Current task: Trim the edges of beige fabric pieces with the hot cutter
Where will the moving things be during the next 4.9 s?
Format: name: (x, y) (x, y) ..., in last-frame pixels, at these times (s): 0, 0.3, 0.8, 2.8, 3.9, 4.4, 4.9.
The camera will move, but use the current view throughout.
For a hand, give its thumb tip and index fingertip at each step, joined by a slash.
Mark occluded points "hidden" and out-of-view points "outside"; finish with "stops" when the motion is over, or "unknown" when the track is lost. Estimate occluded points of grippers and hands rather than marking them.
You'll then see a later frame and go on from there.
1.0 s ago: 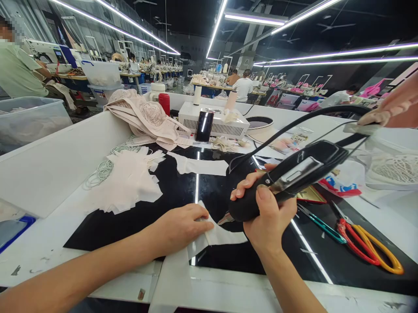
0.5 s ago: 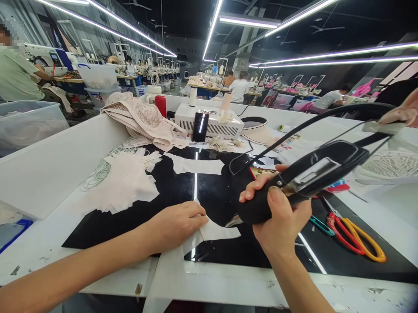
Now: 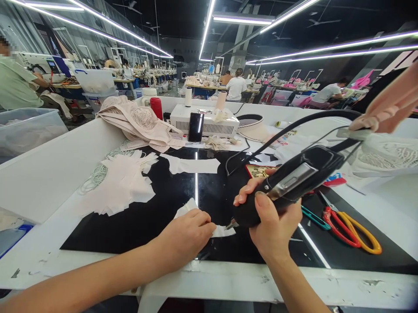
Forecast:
black handheld hot cutter: (287, 185) (287, 184) (280, 179) (288, 158) stops
beige fabric piece: (186, 233) (185, 235) (183, 235) (191, 240) (163, 194) (195, 163) (191, 166)
left hand: (206, 232)/(214, 231) (204, 234)/(212, 234) (204, 234)/(212, 234) (195, 217)/(187, 218) (162, 164)/(158, 155) (181, 151)/(177, 147) (179, 159)/(176, 152)
right hand: (252, 188)/(265, 175) (253, 188)/(266, 175) (243, 183)/(255, 169) (200, 225)/(196, 223) (176, 180)/(180, 184) (209, 152)/(211, 154) (201, 162)/(202, 158)

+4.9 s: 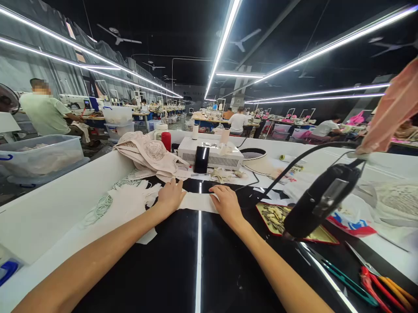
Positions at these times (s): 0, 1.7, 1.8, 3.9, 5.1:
right hand: (207, 196)/(209, 192) (201, 208)/(204, 202) (203, 208)/(204, 204) outside/(127, 297) outside

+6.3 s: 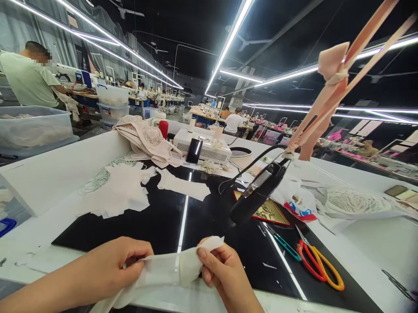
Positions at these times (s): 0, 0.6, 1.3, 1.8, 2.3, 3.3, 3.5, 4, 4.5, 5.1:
black handheld hot cutter: (259, 192) (259, 192) (259, 192) (259, 192) (259, 192) (249, 204) (250, 209) (247, 209) stops
beige fabric piece: (163, 270) (159, 228) (161, 228) (161, 227) (163, 227) (169, 226) stops
left hand: (149, 269)/(141, 281) (155, 233)/(168, 235) (172, 244)/(179, 244) (173, 245)/(182, 244) (174, 249)/(184, 246) (187, 253)/(189, 250) (192, 254)/(189, 261) (192, 253)/(193, 259) (194, 249)/(192, 254) (188, 246)/(194, 255)
right hand: (199, 246)/(196, 253) (212, 237)/(210, 221) unknown

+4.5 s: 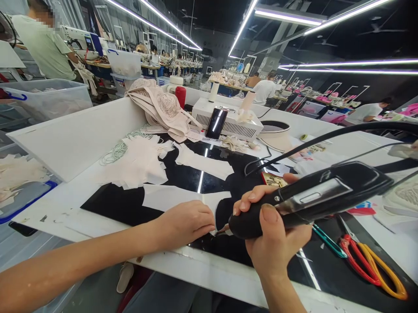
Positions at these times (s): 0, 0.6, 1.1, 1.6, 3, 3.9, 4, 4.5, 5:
black handheld hot cutter: (308, 201) (308, 200) (307, 199) (306, 199) (305, 199) (305, 193) (303, 194) (299, 193) (297, 193)
left hand: (215, 228)/(213, 233) (208, 224)/(214, 234) (205, 224)/(213, 236) stops
right hand: (259, 200)/(285, 177) (259, 198)/(284, 179) (260, 198)/(285, 177) (260, 198)/(284, 179) (258, 197)/(284, 178) (263, 193)/(288, 176) (260, 193)/(285, 176) (256, 192)/(282, 177) (255, 192)/(280, 177)

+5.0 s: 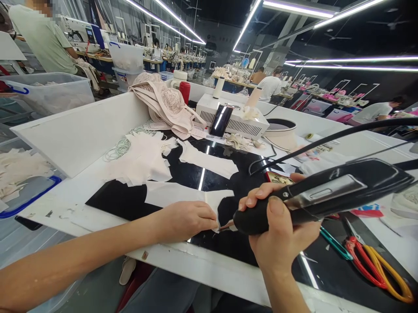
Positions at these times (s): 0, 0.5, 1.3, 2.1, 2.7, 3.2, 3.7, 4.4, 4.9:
black handheld hot cutter: (317, 197) (363, 194) (330, 186) (333, 186) (333, 188) (331, 187) (331, 187) (333, 186) (336, 188)
beige fabric piece: (189, 198) (186, 210) (182, 210) stops
left hand: (208, 222)/(219, 230) (202, 242)/(213, 249) (226, 224)/(233, 223) (226, 224)/(233, 224) (223, 224)/(230, 225) (224, 224)/(232, 228) (222, 223)/(235, 229) (223, 224)/(236, 229) (225, 225)/(236, 229)
right hand: (267, 193)/(293, 178) (301, 187)/(327, 173) (291, 180)/(310, 171) (293, 182)/(314, 169) (289, 182)/(313, 169) (290, 182)/(312, 171) (289, 182)/(312, 171) stops

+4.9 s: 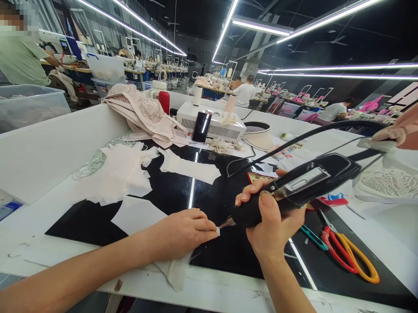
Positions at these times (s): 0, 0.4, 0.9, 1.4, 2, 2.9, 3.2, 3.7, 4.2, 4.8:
black handheld hot cutter: (294, 189) (294, 189) (298, 196) (305, 202) (300, 198) (289, 192) (287, 193) (290, 202) (298, 204) (303, 211)
beige fabric piece: (160, 224) (160, 225) (160, 225) (164, 227) (164, 227) (164, 227) (164, 227) (164, 227) (165, 228) (165, 232)
left hand: (208, 236)/(219, 238) (207, 235)/(219, 237) (206, 235)/(220, 237) (198, 234)/(204, 241) (195, 235)/(205, 240) (197, 235)/(204, 242) (196, 235)/(204, 242) (195, 234)/(202, 244) (196, 235)/(203, 242) (182, 235)/(197, 234)
right hand: (258, 187)/(277, 176) (255, 187)/(274, 176) (260, 195)/(279, 186) (262, 200)/(282, 198) (259, 195)/(281, 187) (251, 189)/(271, 178) (253, 190)/(275, 177) (249, 200)/(268, 184) (258, 200)/(280, 186) (260, 208)/(282, 193)

